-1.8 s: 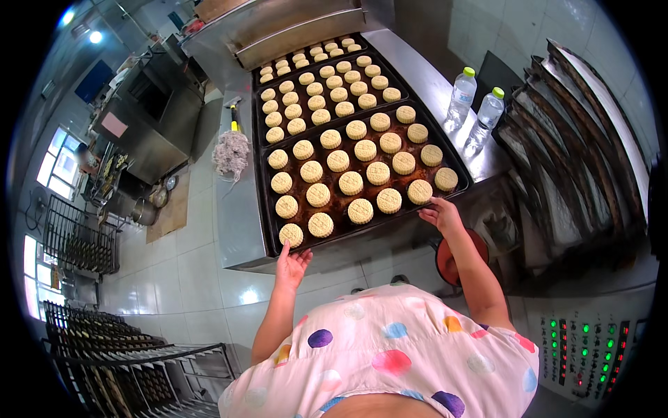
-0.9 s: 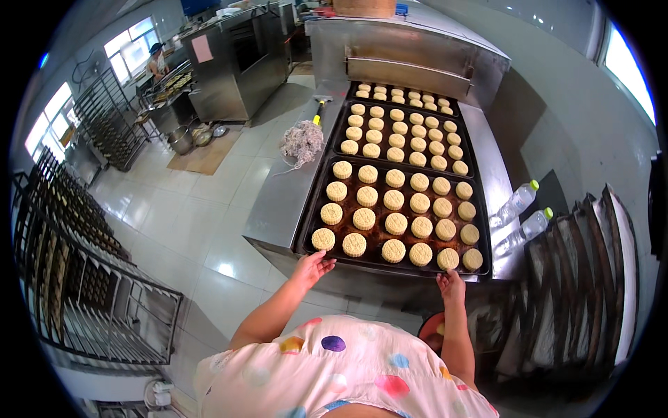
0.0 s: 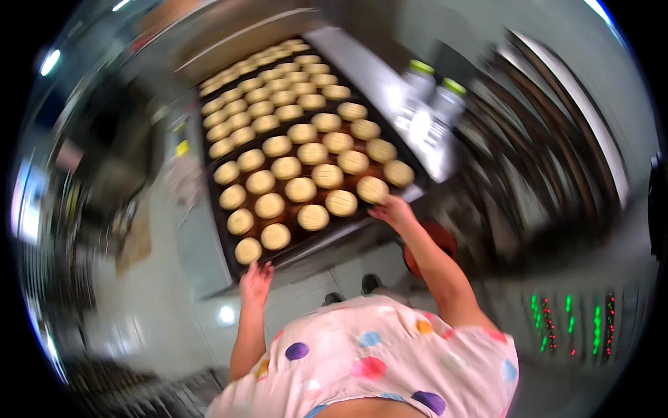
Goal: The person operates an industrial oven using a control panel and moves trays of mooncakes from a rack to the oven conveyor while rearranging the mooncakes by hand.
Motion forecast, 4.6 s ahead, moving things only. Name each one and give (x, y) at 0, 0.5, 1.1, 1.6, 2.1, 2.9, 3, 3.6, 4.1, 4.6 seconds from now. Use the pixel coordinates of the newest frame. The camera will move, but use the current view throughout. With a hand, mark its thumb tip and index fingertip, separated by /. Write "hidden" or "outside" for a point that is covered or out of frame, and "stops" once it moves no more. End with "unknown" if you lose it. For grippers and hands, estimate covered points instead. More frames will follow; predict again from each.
black baking tray of mooncakes: (308, 180) (307, 157) stops
left hand: (254, 264)/(258, 260) (290, 246)/(302, 243) (449, 309)/(447, 307) (460, 316)/(456, 313) (470, 313)/(467, 310) (449, 323)/(445, 321) (432, 325)/(427, 323) (375, 347)/(371, 345) (341, 338)/(339, 337) (319, 336)/(319, 336)
right hand: (382, 198)/(381, 198) (391, 249)/(388, 245) (563, 374)/(560, 371) (576, 368)/(572, 367) (576, 365)/(575, 362) (507, 366)/(506, 366) (496, 364)/(495, 363) (468, 358)/(465, 359) (444, 358)/(441, 359) (435, 334)/(433, 334)

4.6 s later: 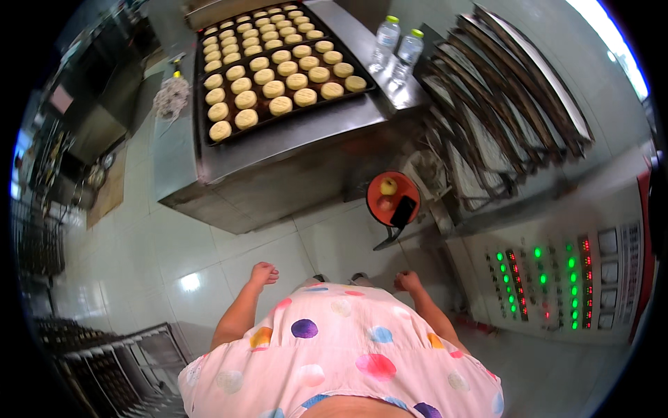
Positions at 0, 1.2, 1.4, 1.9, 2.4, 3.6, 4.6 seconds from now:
left hand: (274, 266)/(274, 267) (261, 285)/(264, 286) (241, 255)/(243, 256) (236, 187)/(241, 188) (200, 168)/(184, 164) (199, 176)/(173, 170) unknown
right hand: (397, 274)/(395, 276) (344, 217)/(345, 217) (339, 229)/(339, 230) (357, 215)/(356, 217) (415, 138)/(417, 141) (427, 109)/(422, 128) (430, 114)/(426, 130)

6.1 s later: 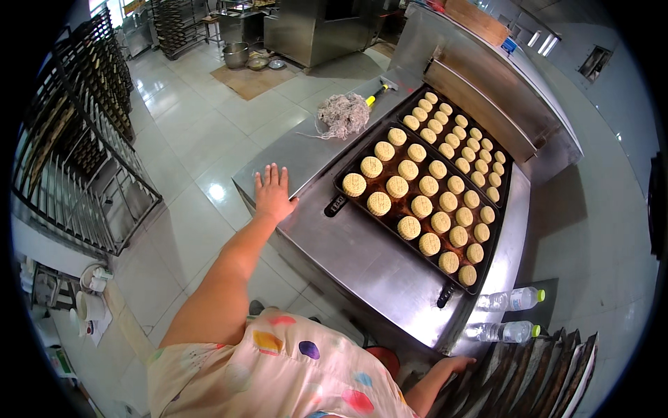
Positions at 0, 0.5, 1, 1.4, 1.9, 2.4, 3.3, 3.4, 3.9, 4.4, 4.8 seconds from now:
round pale mooncake: (354, 185) (354, 185) (354, 185) (354, 185) (354, 185) (354, 185) (354, 185) (354, 185) (371, 173) hidden hidden
right hand: (472, 357)/(463, 364) (476, 358)/(461, 359) (475, 359)/(458, 361) (472, 357)/(459, 363) (473, 359)/(456, 361) (472, 361)/(457, 366) (471, 359)/(455, 365) (470, 361)/(455, 366) (472, 375)/(458, 381) stops

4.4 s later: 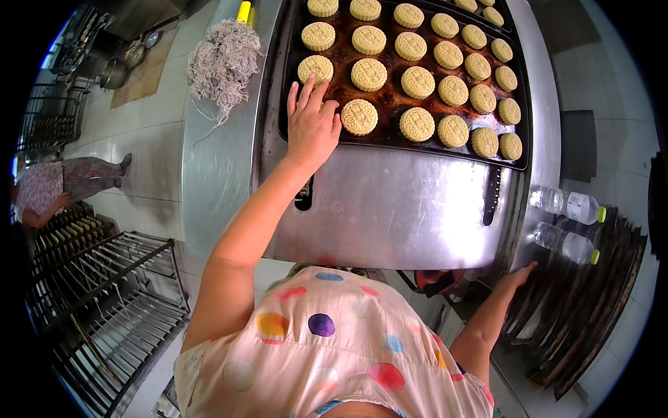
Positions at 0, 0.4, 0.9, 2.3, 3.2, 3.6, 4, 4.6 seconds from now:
left hand: (335, 114)/(335, 106) (337, 105)/(336, 105) (324, 100)/(324, 98) (306, 251)/(306, 256) (394, 280)/(396, 281) (436, 279)/(443, 278) (430, 279)/(436, 276) (256, 154)/(247, 141)
right hand: (536, 261)/(525, 255) (535, 261)/(523, 256) (535, 260)/(523, 258) (533, 249)/(514, 252) (522, 258)/(510, 254) (467, 295)/(467, 291) (494, 280)/(488, 275) (529, 250)/(515, 247)

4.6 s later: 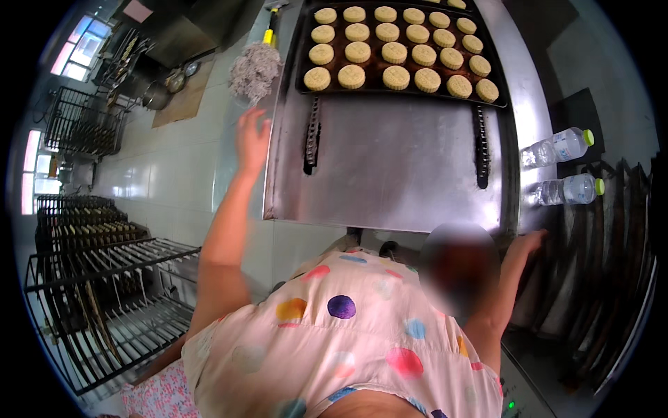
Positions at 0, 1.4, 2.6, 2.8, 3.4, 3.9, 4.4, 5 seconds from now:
black baking tray of mooncakes: hidden hidden hidden hidden hidden hidden (69, 360) (60, 347)
left hand: (267, 124)/(261, 115) (326, 96)/(333, 104) (339, 128)/(342, 130) (310, 187)/(315, 188) (214, 305)/(217, 300) (158, 359)/(158, 355) (96, 381)/(97, 379) unknown
right hand: (545, 227)/(532, 229) (546, 225)/(531, 236) (547, 232)/(536, 240) (521, 236)/(516, 235) (295, 240)/(294, 237) (129, 286)/(130, 281) (56, 305)/(57, 300) unknown

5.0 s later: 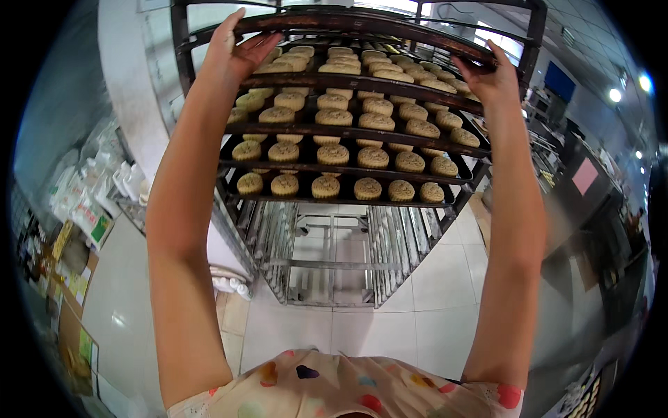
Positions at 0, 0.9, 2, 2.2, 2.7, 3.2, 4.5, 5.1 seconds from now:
black baking tray of mooncakes: (365, 27) (338, 27) hidden hidden hidden hidden outside outside
left hand: (244, 12)/(250, 24) (106, 94)/(162, 58) (564, 386)/(561, 380) (566, 394)/(561, 395) (570, 389)/(564, 401) (562, 390)/(556, 401) (567, 370)/(562, 367) (573, 366)/(574, 360)
right hand: (484, 41)/(477, 47) (593, 104)/(566, 91) unknown

